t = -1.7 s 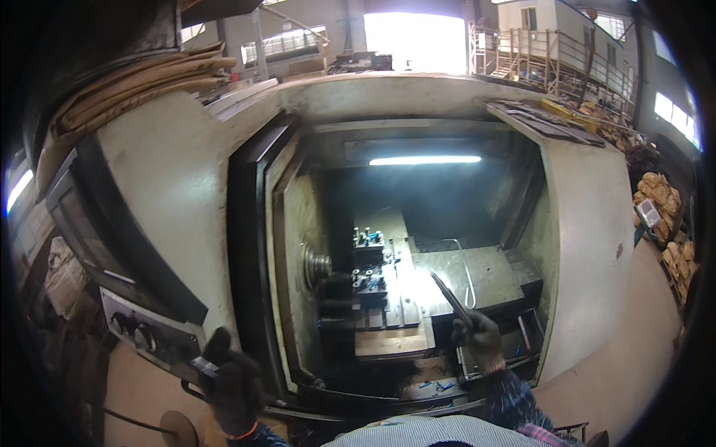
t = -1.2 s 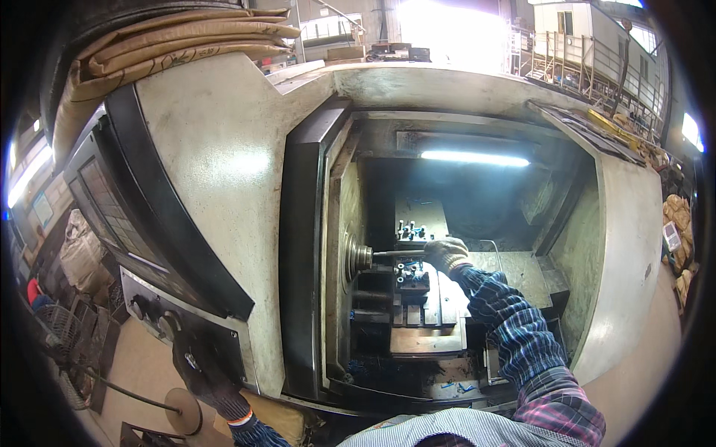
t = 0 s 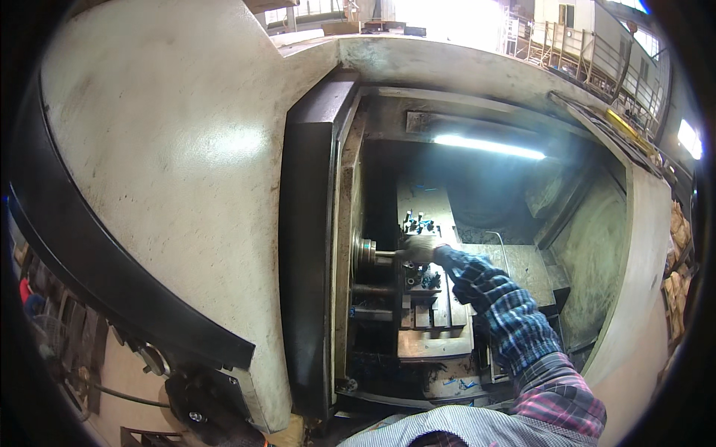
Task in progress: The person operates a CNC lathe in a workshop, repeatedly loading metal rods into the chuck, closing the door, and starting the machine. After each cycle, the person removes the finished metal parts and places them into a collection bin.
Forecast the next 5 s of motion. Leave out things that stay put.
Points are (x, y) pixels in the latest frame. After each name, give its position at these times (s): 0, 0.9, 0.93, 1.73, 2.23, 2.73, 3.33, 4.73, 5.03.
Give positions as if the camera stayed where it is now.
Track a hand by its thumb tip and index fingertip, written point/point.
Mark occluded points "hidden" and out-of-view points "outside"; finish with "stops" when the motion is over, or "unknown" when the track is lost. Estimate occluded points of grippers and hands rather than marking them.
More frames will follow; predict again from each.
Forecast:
steel rod: (392, 255) (376, 254) (379, 253) (387, 257) (387, 257) hidden hidden hidden hidden
steel rod: (199, 418) hidden hidden hidden (501, 415) outside outside hidden hidden
left hand: (190, 396)/(172, 380) (217, 401)/(205, 386) (219, 400)/(206, 386) (250, 412)/(236, 402) (520, 429)/(530, 418) (605, 378)/(613, 367) (597, 353)/(605, 345) (597, 359)/(606, 346) (583, 420)/(596, 409)
right hand: (391, 256)/(405, 258) (386, 261)/(380, 248) (387, 258)/(382, 246) (371, 333)/(371, 298) (482, 433)/(490, 413) outside outside unknown

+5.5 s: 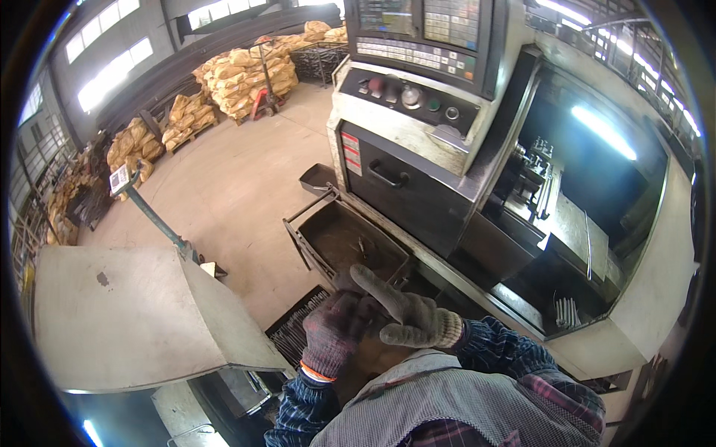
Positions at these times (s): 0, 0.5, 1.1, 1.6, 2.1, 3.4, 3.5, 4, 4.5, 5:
steel rod: (549, 197) (549, 197) (549, 197) (549, 197) (549, 197) (580, 291) (578, 285) (579, 234) (538, 173) (524, 169)
steel rod: hidden (528, 160) (528, 160) (528, 160) (528, 160) (529, 170) (546, 177) (594, 132) (416, 173) (370, 139)
left hand: (371, 313)/(362, 302) (459, 276)/(457, 263) (527, 227)/(525, 218) (545, 224)/(546, 218) (530, 206)/(526, 201) (525, 177)/(521, 176) (542, 185)/(537, 184) (581, 147)/(584, 137) (450, 140)/(431, 135) (399, 121)/(388, 115)
right hand: (385, 344)/(365, 268) (531, 231)/(470, 217) (541, 242)/(551, 191) (552, 223)/(561, 194) (543, 217)/(552, 216) (568, 303)/(571, 292) (565, 302)/(569, 290) (573, 246)/(574, 243) (544, 177)/(546, 182) (531, 175)/(534, 178)

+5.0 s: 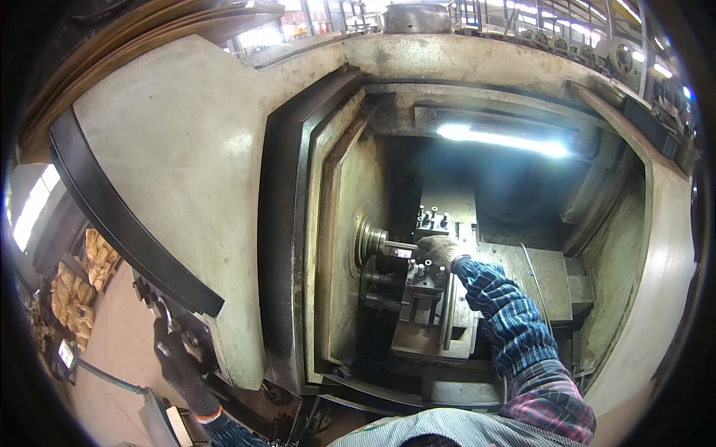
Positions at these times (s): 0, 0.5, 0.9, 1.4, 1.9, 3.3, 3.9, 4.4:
steel rod: (170, 355) (185, 355) (189, 346) (206, 356) (275, 409) outside hidden hidden
left hand: (173, 340)/(165, 327) (183, 327)/(171, 323) (185, 328)/(176, 320) (203, 352)/(195, 333) (287, 413)/(271, 398) unknown
right hand: (416, 254)/(423, 250) (407, 255)/(412, 244) (389, 272)/(391, 240) (386, 257)/(401, 234) (385, 273)/(382, 237) outside unknown

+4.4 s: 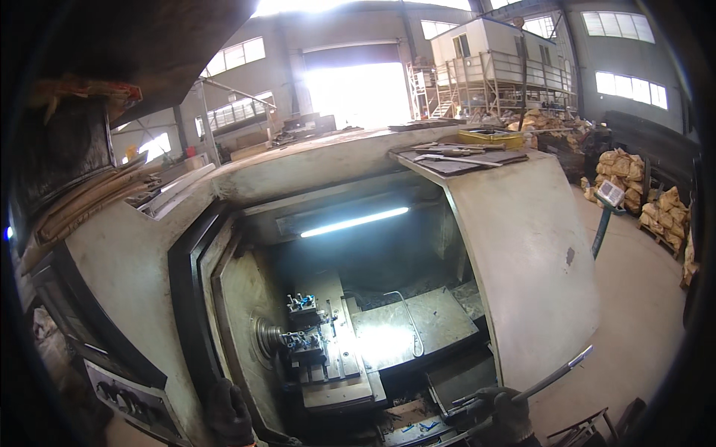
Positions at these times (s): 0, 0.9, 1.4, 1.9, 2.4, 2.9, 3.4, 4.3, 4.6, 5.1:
steel rod: (286, 336) (286, 336) (286, 336) (286, 336) (286, 336) (286, 336) (286, 336) (299, 332) (367, 301) (226, 420)
steel rod: (526, 394) (539, 378) (540, 375) (540, 373) (540, 371) (539, 370) (534, 381) (534, 383) (527, 381) (402, 364)
left hand: (236, 391)/(227, 383) (237, 391)/(228, 384) (240, 393)/(233, 387) (244, 394)/(236, 388) (246, 391)/(238, 384) (246, 390)/(238, 383) (310, 367)/(300, 357) (331, 330)/(330, 329) (373, 304)/(373, 298) (227, 408)/(226, 390)
right hand: (500, 392)/(480, 392) (524, 374)/(503, 380) (531, 371)/(508, 381) (531, 368)/(509, 378) (531, 365)/(511, 374) (529, 364)/(509, 374) (522, 375)/(502, 381) (517, 381)/(498, 386) (510, 382)/(496, 384) (406, 371)/(406, 357)

